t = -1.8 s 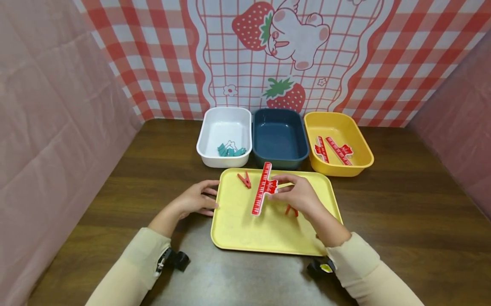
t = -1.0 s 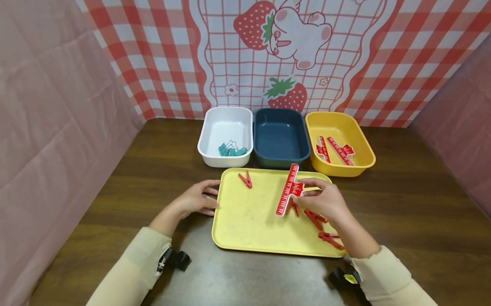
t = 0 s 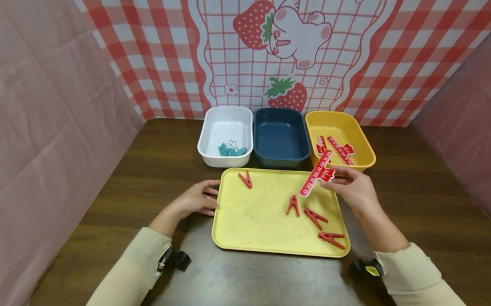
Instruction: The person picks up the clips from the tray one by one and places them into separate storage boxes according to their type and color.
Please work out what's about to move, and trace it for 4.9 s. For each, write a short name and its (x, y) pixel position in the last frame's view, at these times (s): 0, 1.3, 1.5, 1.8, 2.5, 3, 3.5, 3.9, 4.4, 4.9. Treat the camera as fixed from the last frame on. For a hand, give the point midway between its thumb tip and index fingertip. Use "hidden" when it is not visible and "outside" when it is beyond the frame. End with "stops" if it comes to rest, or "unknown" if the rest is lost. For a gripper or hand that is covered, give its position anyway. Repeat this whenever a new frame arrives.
long red and white bag clip: (318, 173) (342, 149) (344, 147) (343, 145) (326, 146) stops
right hand: (328, 174) (352, 150) (352, 147) (351, 145) (355, 144) (355, 145) (353, 147) (350, 155) (348, 165) (340, 179)

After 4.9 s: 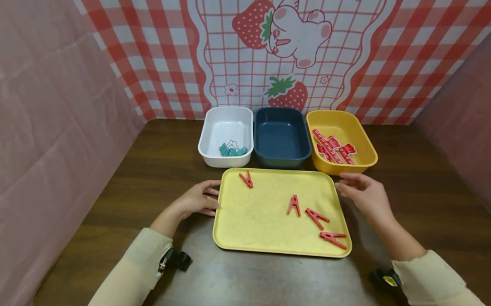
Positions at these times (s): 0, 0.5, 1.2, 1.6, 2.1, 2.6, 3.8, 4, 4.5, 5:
red clothespin: (316, 218) (316, 218) (316, 218) (315, 215) (314, 206) (312, 198) (310, 180) (309, 176) (307, 165) (302, 156)
right hand: (341, 179) (327, 195) (314, 217) (315, 216) (314, 207) (313, 198) (310, 178) (309, 174) (307, 165) (303, 156)

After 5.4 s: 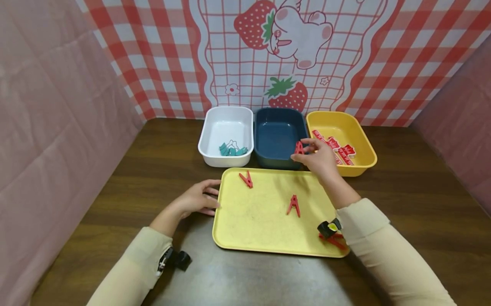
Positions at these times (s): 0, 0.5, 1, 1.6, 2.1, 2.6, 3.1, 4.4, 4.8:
red clothespin: (299, 150) (296, 144) (297, 138) (293, 132) (281, 152) stops
right hand: (300, 148) (297, 143) (297, 138) (294, 132) (295, 132) (299, 132) (302, 136) (295, 157) (293, 166)

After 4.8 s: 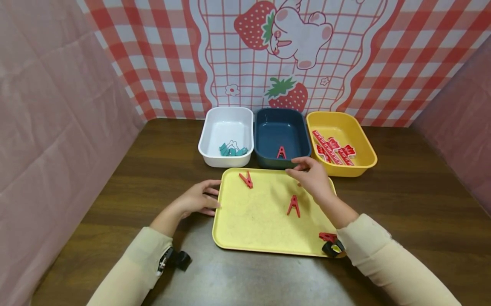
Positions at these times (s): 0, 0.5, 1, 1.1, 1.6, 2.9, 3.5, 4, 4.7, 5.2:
red clothespin: (294, 206) (294, 206) (294, 206) (293, 205) (295, 205) (295, 180) (298, 168) (297, 161) (295, 152) (293, 148)
right hand: (293, 166) (291, 182) (293, 202) (293, 204) (296, 202) (299, 175) (301, 162) (301, 156) (299, 147) (298, 143)

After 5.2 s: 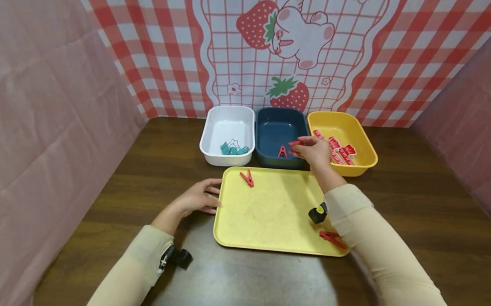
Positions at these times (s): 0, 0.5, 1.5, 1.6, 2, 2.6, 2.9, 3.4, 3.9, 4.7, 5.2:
right hand: (299, 142) (298, 140) (299, 134) (299, 134) (301, 134) (299, 139) (297, 143) (290, 150) (279, 157) (261, 167) (251, 173)

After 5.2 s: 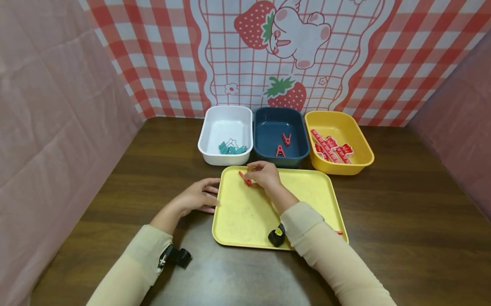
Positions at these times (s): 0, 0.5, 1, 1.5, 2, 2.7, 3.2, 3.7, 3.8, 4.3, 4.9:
red clothespin: (245, 178) (245, 177) (245, 176) (251, 174) (254, 171) (265, 166) (276, 159) (285, 152) (285, 151) (288, 146) (288, 142)
right hand: (249, 172) (248, 178) (249, 176) (254, 174) (256, 171) (269, 166) (280, 159) (288, 151) (289, 150) (292, 146) (291, 142)

